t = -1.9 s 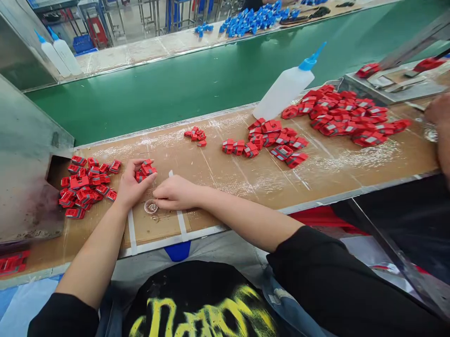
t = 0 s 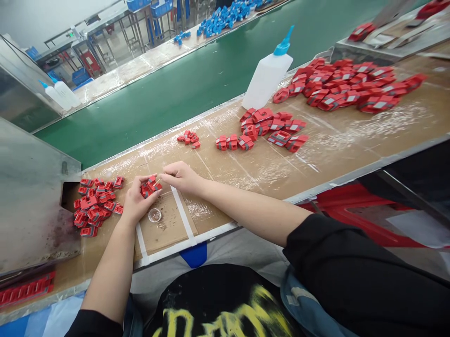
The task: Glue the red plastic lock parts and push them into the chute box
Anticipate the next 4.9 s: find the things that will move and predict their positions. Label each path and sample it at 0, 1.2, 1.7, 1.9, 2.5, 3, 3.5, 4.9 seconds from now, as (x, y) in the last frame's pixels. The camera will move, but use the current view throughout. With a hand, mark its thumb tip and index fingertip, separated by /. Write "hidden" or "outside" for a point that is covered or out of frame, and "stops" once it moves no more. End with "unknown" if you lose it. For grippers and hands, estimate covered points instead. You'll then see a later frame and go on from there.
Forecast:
thin glue applicator stick: (157, 181) hidden hidden hidden hidden hidden hidden (149, 186)
red plastic lock body: (151, 186) (153, 182) (150, 184) (150, 188) (153, 177) (151, 178) hidden (239, 153)
red plastic lock body: hidden hidden hidden hidden (140, 188) (142, 189) (140, 191) (150, 189)
left hand: (159, 191)/(152, 179) (150, 192)/(145, 179) (153, 188)/(150, 178) (155, 190)/(151, 179) (155, 187)/(147, 168) (156, 187)/(153, 172) (141, 181)/(143, 174) (155, 192)/(152, 187)

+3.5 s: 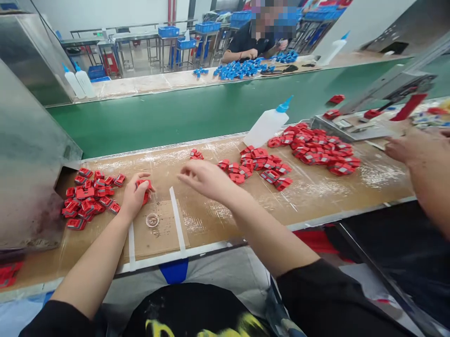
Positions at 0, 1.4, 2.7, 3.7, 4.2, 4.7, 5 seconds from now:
red plastic lock body: (143, 190) (152, 191) (143, 182) (149, 188) (153, 185) (154, 182) (155, 179)
small red plastic insert: hidden hidden (197, 149) (152, 185) hidden hidden hidden
left hand: (147, 181)/(149, 175) (157, 195)/(155, 189) (157, 184)/(147, 179) (156, 195)/(154, 193) (156, 191)/(158, 170) (165, 187)/(163, 176) (156, 184)/(156, 174)
right hand: (180, 177)/(187, 177) (158, 180)/(169, 189) (194, 154)/(197, 155) (158, 189)/(149, 190) (152, 192)/(151, 179) (153, 192)/(151, 184) (154, 191)/(153, 185)

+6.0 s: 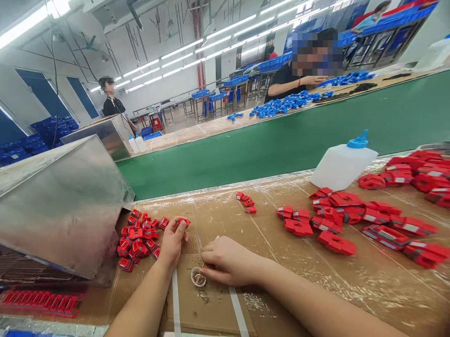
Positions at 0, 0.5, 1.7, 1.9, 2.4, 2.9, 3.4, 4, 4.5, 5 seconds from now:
thin glue applicator stick: (202, 269) (200, 271) (204, 231) (203, 248) hidden hidden hidden hidden hidden hidden
red plastic lock body: (182, 223) (193, 234) (196, 236) (195, 234) (194, 231) (194, 230) (198, 237) (196, 226) (204, 233) (205, 237)
small red plastic insert: hidden hidden hidden hidden hidden (219, 209) (200, 233) hidden hidden hidden
left hand: (185, 222)/(186, 221) (205, 240)/(197, 223) (208, 246)/(201, 229) (207, 244)/(200, 227) (206, 239)/(198, 224) (204, 239)/(198, 223) (209, 247)/(206, 228) (205, 234)/(197, 222) (212, 240)/(210, 231) (211, 239)/(208, 236)
right hand: (202, 272)/(214, 271) (204, 274)/(217, 277) (208, 225)/(222, 235) (205, 238)/(220, 248) (238, 199)/(234, 192) (217, 213)/(214, 208) (201, 238)/(196, 232) (200, 237)/(192, 217) (201, 246)/(194, 225) (201, 243)/(194, 226)

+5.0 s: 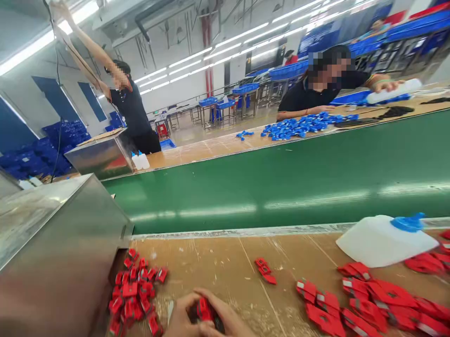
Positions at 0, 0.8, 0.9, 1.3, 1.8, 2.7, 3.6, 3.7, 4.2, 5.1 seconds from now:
thin glue applicator stick: hidden hidden hidden hidden hidden hidden (205, 320) (204, 314) (202, 313) outside
red plastic lock body: (205, 310) outside outside outside stops
red plastic lock body: hidden hidden hidden hidden hidden (161, 293) (190, 307) (191, 307) (192, 309) (182, 291)
left hand: (212, 326)/(208, 311) outside outside outside/(150, 332) outside (173, 288)/(167, 287) (196, 317)/(198, 285) (196, 317)/(199, 287) (196, 317)/(200, 289) (195, 304)/(185, 276)
right hand: (199, 332)/(193, 293) outside outside outside outside outside (211, 313)/(227, 334) (211, 306)/(225, 326) (209, 306)/(221, 325) (202, 336)/outside

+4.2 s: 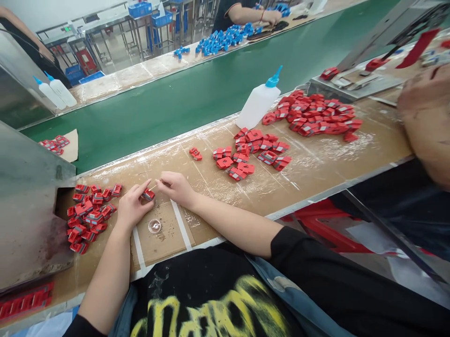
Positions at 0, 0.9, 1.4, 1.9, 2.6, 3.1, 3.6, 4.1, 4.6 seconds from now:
thin glue applicator stick: (153, 188) (156, 216) hidden hidden hidden hidden (150, 183) stops
red plastic lock body: (147, 196) (136, 187) (137, 186) (137, 186) (124, 184) (128, 184) (142, 188) (142, 185) (137, 185)
small red plastic insert: hidden hidden (189, 151) (146, 176) (156, 176) (164, 177) hidden hidden hidden
left hand: (151, 198)/(151, 180) (148, 189)/(138, 178) (147, 190)/(137, 176) (146, 191)/(138, 179) (126, 186)/(131, 184) (126, 189)/(133, 180) (146, 198)/(143, 181) (144, 193)/(145, 180) (138, 190)/(140, 180)
right hand: (157, 181)/(168, 188) (156, 203)/(167, 200) (191, 160)/(188, 159) (146, 175)/(144, 170) (151, 191)/(155, 189) (156, 222)/(168, 216) (155, 176)/(167, 184) (155, 176)/(168, 184) (156, 180)/(171, 186)

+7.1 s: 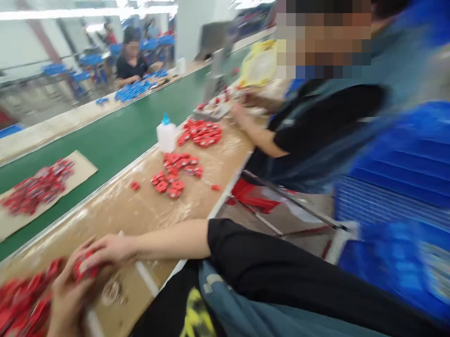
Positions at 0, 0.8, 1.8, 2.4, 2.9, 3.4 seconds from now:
red plastic lock body: (86, 265) (87, 269) (70, 275) (99, 265) (128, 239) (129, 237)
left hand: (98, 269)/(94, 248) (95, 278)/(91, 248) (89, 294)/(76, 243) (121, 265)/(103, 236) (132, 253)/(119, 222) (133, 249)/(124, 224)
right hand: (85, 281)/(82, 271) (91, 262)/(82, 275) (68, 305)/(64, 273) (97, 294)/(93, 258) (133, 260)/(115, 234) (134, 251)/(123, 230)

